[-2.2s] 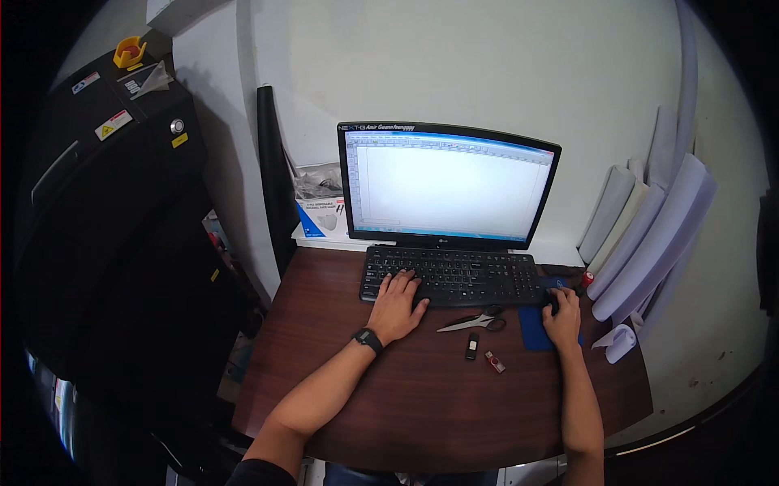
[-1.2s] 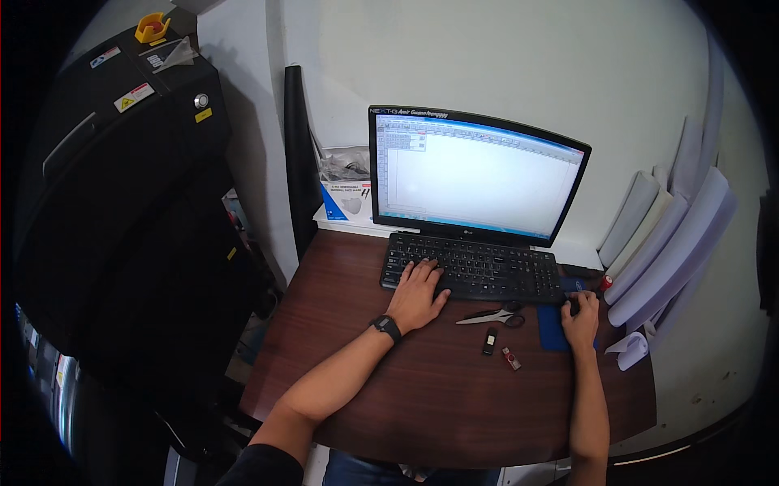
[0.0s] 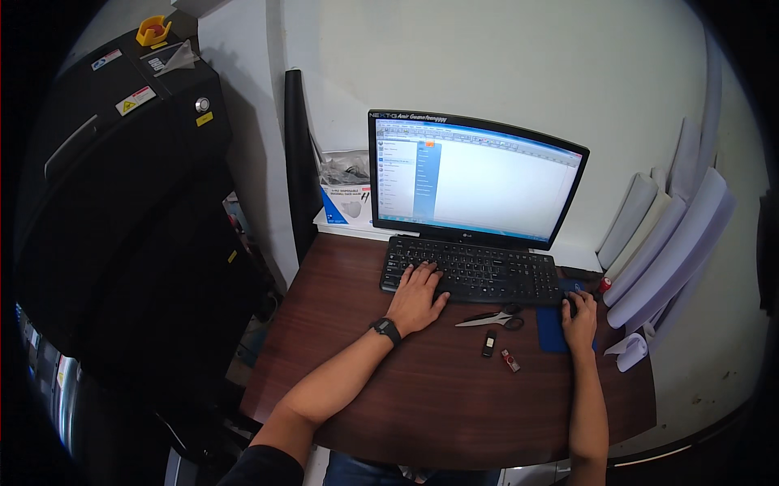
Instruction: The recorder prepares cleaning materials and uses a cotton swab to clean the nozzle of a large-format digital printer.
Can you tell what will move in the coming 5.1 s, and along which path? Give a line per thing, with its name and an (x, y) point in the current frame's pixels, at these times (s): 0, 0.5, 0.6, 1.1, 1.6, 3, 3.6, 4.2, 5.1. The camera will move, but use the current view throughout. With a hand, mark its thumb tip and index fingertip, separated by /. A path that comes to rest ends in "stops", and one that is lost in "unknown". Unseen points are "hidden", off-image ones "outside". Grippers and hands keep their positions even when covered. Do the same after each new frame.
right hand: (568, 302)/(572, 294) (567, 303)/(572, 294) (567, 304)/(572, 294) (568, 305)/(573, 294) (568, 306)/(573, 295) (525, 322)/(526, 327) outside outside (591, 271)/(596, 266)

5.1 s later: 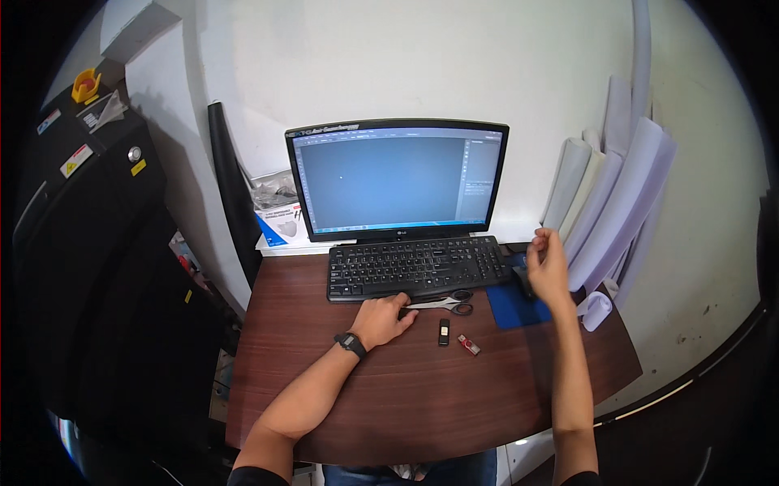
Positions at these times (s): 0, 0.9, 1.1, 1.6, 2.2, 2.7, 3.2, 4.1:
right hand: (530, 244)/(535, 237) (535, 272)/(544, 270) (545, 279)/(550, 287) (533, 308)/(549, 294) (539, 292)/(545, 294) (548, 283)/(553, 286) (512, 251)/(515, 245) (503, 249)/(518, 251)

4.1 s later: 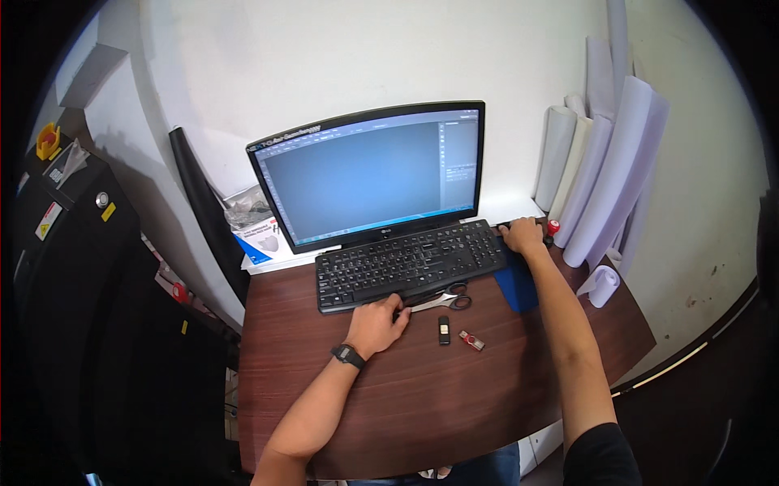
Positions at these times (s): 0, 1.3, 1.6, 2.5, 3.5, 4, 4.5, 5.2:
right hand: (499, 229)/(515, 228) (524, 264)/(525, 246) (526, 262)/(525, 245) (521, 258)/(522, 242) unknown

